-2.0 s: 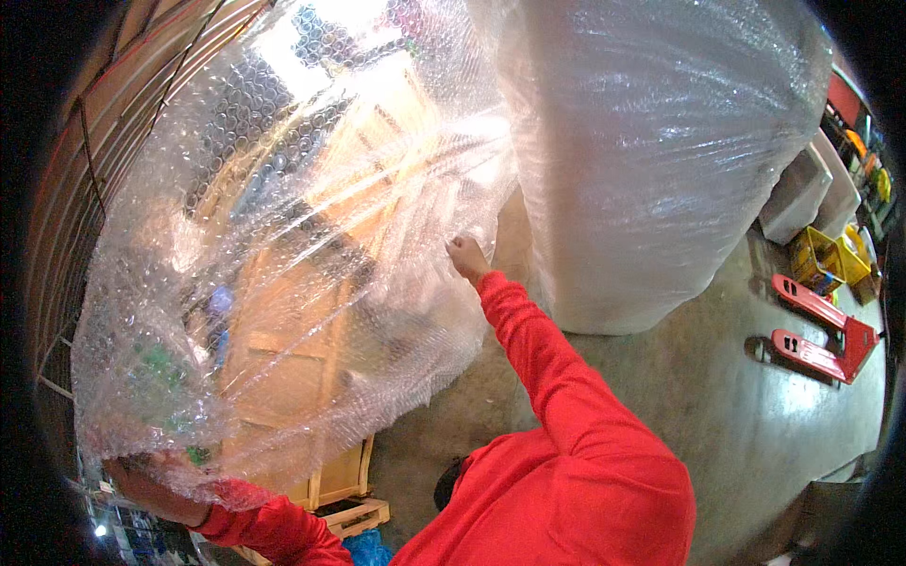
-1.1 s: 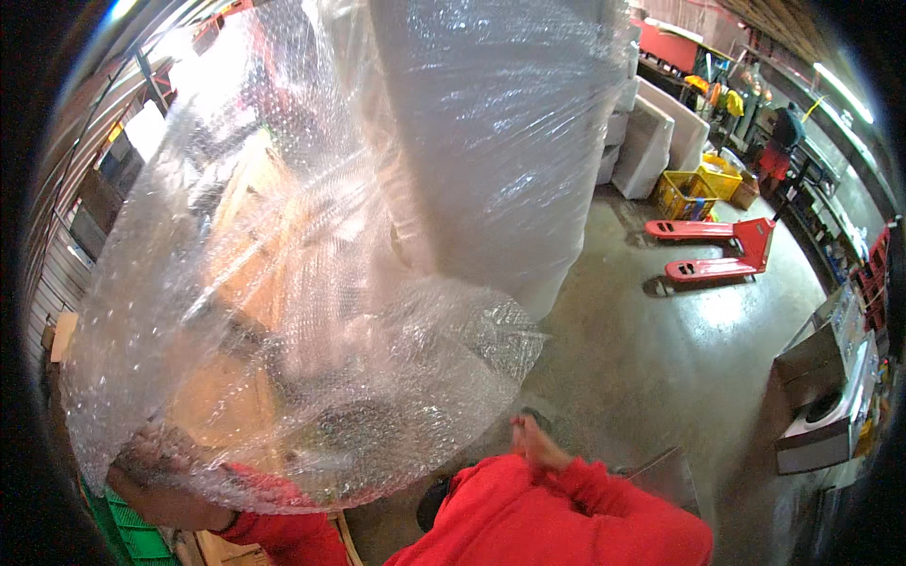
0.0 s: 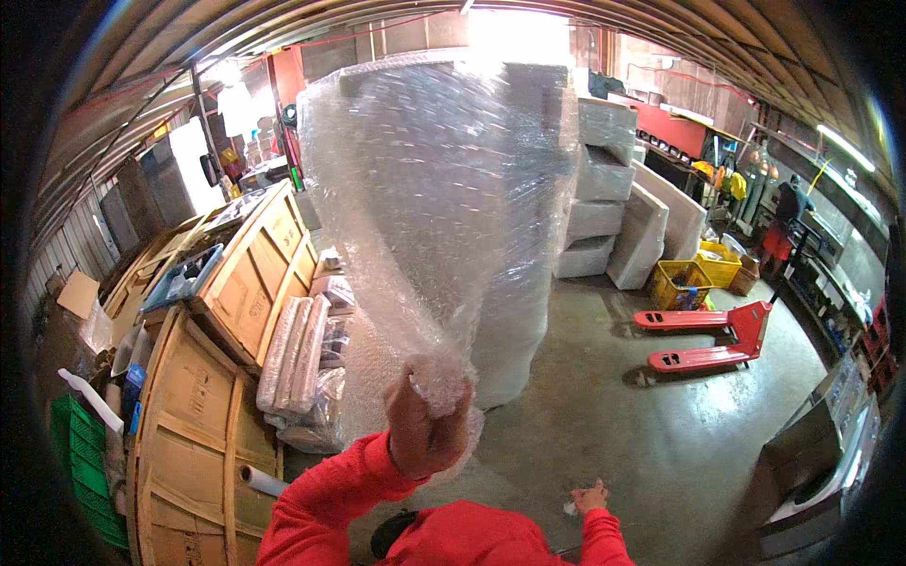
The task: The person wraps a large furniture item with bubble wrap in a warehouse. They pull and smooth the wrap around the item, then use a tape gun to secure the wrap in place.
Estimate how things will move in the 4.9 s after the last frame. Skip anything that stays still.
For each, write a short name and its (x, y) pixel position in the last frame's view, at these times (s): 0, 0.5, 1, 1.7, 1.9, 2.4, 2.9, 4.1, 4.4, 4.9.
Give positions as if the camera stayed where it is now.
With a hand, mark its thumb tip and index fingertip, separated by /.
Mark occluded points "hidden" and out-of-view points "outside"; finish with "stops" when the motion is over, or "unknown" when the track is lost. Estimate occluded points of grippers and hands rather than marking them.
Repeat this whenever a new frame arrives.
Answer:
clear bubble wrap sheet: (411, 255) (486, 221) (480, 172) (486, 179) (498, 182) (493, 166) (486, 164) (426, 195) (477, 181) (517, 166)
left hand: (460, 382)/(450, 374) (604, 319)/(605, 299) (560, 345)/(540, 308) (535, 355)/(519, 327) (532, 368)/(523, 339) (548, 353)/(522, 330) (541, 334)/(510, 334) (527, 327)/(511, 351) (515, 346)/(501, 350) (555, 199)/(533, 186)
right hand: (576, 494)/(584, 489) (611, 337)/(659, 262) (656, 90)/(660, 118) (613, 78)/(643, 80) (607, 73)/(648, 78) (592, 81)/(620, 85) (552, 84)/(559, 84) unknown

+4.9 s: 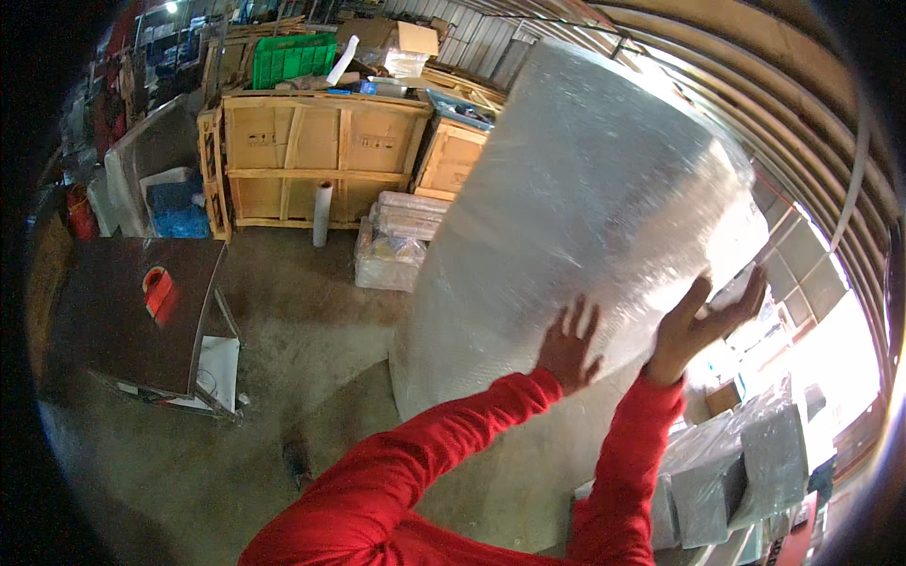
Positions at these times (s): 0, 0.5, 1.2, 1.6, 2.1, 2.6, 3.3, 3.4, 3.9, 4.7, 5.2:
clear bubble wrap sheet: (580, 233) (526, 244) (536, 248) (586, 211) (606, 178) (614, 188) (601, 195) (600, 190) (606, 175) (620, 193) (524, 270)
red tape gun: (159, 293) (159, 293) (185, 268) (471, 206) (634, 252) (681, 360) (725, 233) (727, 233) (732, 240) (767, 289) (766, 355)
left hand: (601, 361)/(598, 308) (251, 280)/(242, 261) (192, 277)/(187, 272) (449, 256)/(458, 226) (615, 283)/(630, 255) (633, 327)/(667, 265) (701, 343)/(713, 296) (700, 342)/(713, 289) (678, 239)/(712, 201) (696, 266)/(715, 227) (714, 291)/(738, 265)
right hand: (703, 267)/(744, 261) (662, 304)/(688, 290) (654, 314)/(676, 299) (625, 306)/(651, 282) (623, 322)/(648, 296) (671, 361)/(707, 358) (735, 259)/(741, 193) (739, 264)/(749, 199) (725, 275)/(728, 210) (772, 314)/(783, 301) (757, 378)/(773, 351)

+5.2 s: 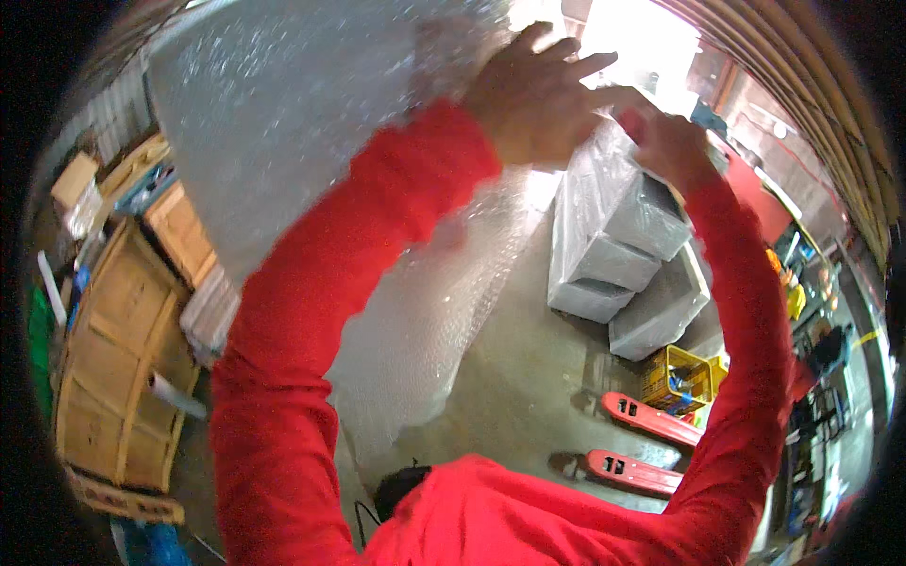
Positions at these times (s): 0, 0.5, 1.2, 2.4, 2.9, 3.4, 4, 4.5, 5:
clear bubble wrap sheet: (375, 304) (359, 252) (383, 282) (402, 310) (393, 311) (406, 312) (373, 304) (356, 172) (356, 172)
red tape gun: (633, 120) (555, 408) (431, 421) (422, 404) (439, 401) (475, 385) (488, 371) (523, 544) (583, 544)
left hand: (580, 132)/(586, 86) (408, 436)/(393, 423) (442, 428)/(436, 408) (378, 392)/(376, 382) (386, 382)/(381, 382) (431, 399)/(422, 397) (440, 393)/(447, 375) (440, 389)/(434, 360) (555, 521)/(550, 518)
right hand: (644, 147)/(639, 114) (554, 420)/(561, 384) (438, 444)/(436, 421) (424, 420)/(404, 399) (439, 414)/(420, 394) (474, 400)/(455, 389) (483, 383)/(481, 374) (524, 552)/(521, 537) (578, 561)/(583, 535)

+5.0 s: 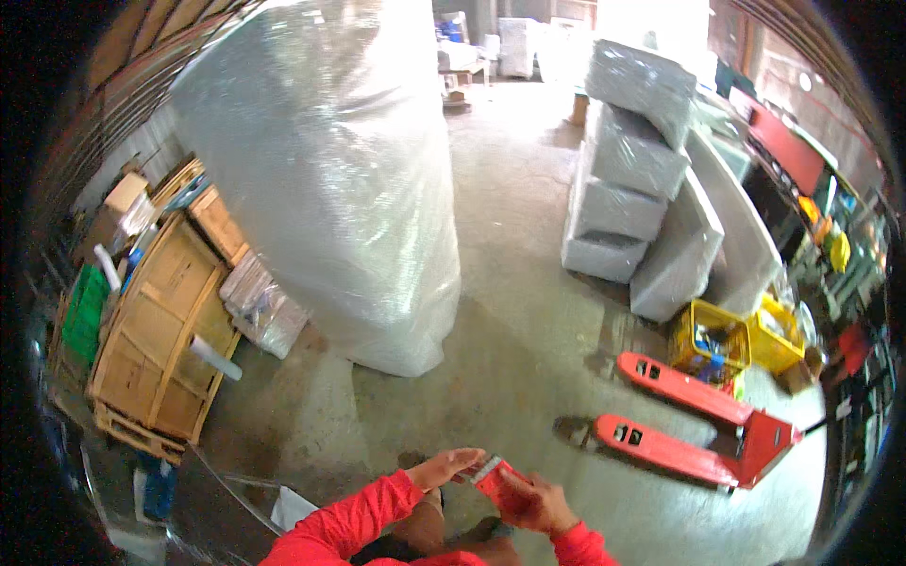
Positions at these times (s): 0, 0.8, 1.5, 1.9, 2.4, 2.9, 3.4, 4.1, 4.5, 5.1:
red tape gun: (505, 488) (373, 173) (431, 156) (559, 223) (607, 386) (598, 325) (451, 483) (252, 549) (237, 559) (227, 558)
left hand: (475, 450)/(482, 454) (308, 226)/(301, 231) (397, 207)/(385, 173) (392, 207)/(378, 174) (452, 338)/(440, 346) (483, 488)/(470, 494) outside (279, 550)/(277, 554) (254, 558)/(252, 564) (321, 519)/(310, 505)
right hand: (501, 513)/(500, 473) (388, 209)/(359, 203) (439, 185)/(423, 173) (538, 258)/(541, 246) (592, 407)/(604, 386) (596, 353)/(589, 328) (470, 496)/(445, 463) (282, 528)/(286, 502) (422, 529)/(445, 514) outside

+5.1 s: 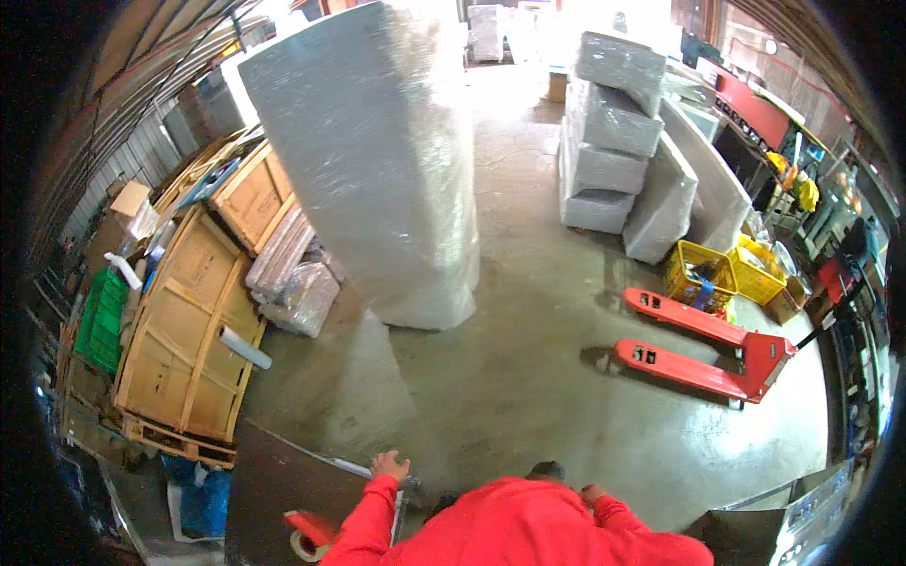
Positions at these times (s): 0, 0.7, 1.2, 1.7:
left hand: (404, 461)/(388, 452) (447, 406)/(438, 411) (534, 238)/(529, 242) (500, 189)/(495, 197)
right hand: (572, 497)/(578, 496) (614, 366)/(614, 367) (621, 359)/(626, 363) (583, 215)/(587, 222)

